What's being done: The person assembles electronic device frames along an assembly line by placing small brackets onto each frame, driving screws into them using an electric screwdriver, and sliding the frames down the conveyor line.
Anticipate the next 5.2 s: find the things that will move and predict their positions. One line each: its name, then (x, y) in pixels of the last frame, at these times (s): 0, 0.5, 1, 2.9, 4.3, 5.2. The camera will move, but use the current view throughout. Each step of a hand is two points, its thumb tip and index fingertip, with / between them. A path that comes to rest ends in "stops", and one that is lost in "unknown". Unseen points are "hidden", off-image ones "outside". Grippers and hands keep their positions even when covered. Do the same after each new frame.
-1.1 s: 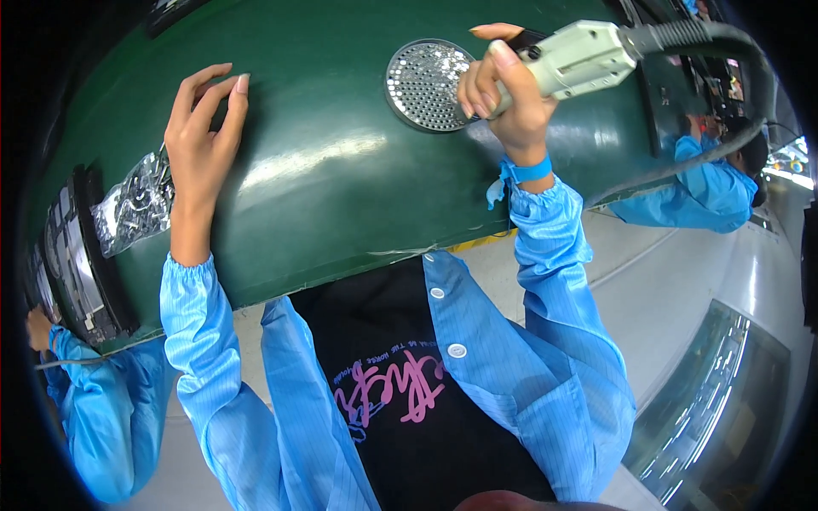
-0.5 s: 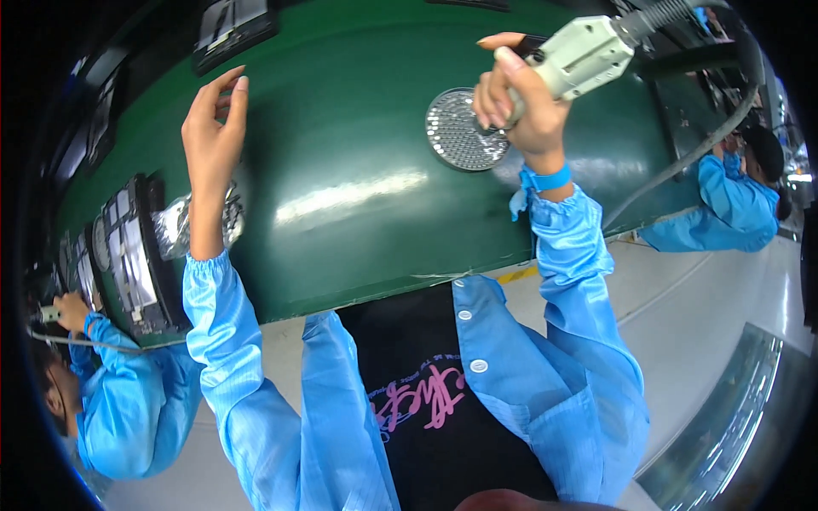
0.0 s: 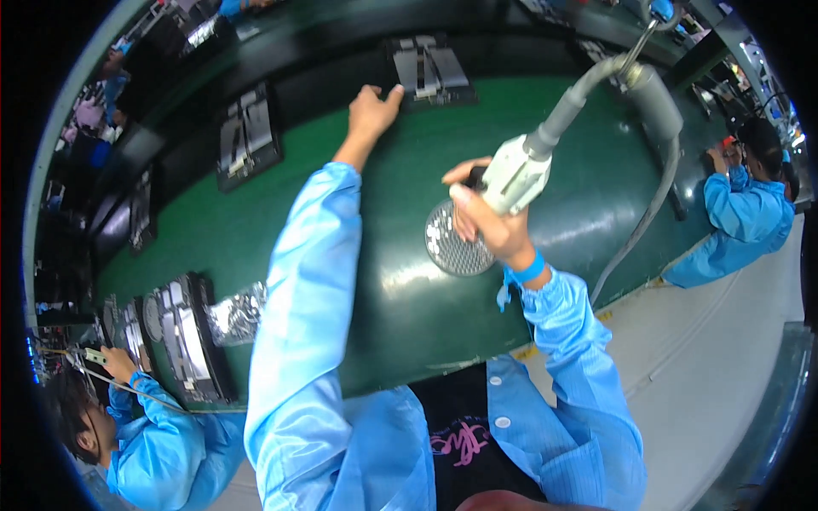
pale green electric screwdriver: (514, 176) (513, 176) (532, 167) hidden (341, 131) (298, 165)
black tablet frame with silver panels: (429, 70) (426, 64) (341, 237) (372, 293) stops
small metal bracket: hidden hidden hidden (301, 212) (329, 237) (332, 238)
left hand: (404, 89)/(377, 93) (420, 67)/(379, 68) (317, 245)/(291, 225) (296, 219)/(293, 223) (324, 233)/(321, 233) (323, 240)/(326, 235)
right hand: (460, 189)/(454, 177) (466, 185)/(464, 174) (479, 174)/(475, 169) unknown

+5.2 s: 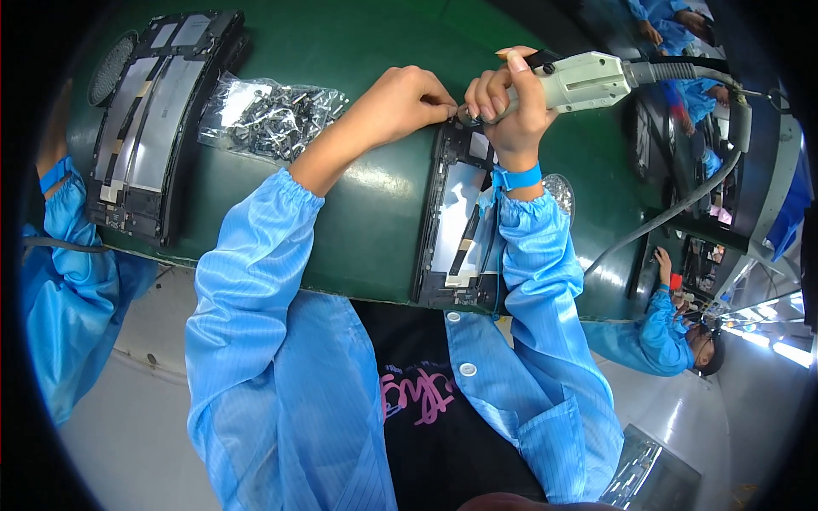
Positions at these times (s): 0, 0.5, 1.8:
pale green electric screwdriver: (575, 84) (563, 80) (544, 79)
left hand: (448, 112)/(447, 106) (447, 114)/(446, 108) (450, 309)/(456, 253)
right hand: (517, 59)/(502, 54) (513, 55)/(492, 49) (500, 49)/(501, 52)

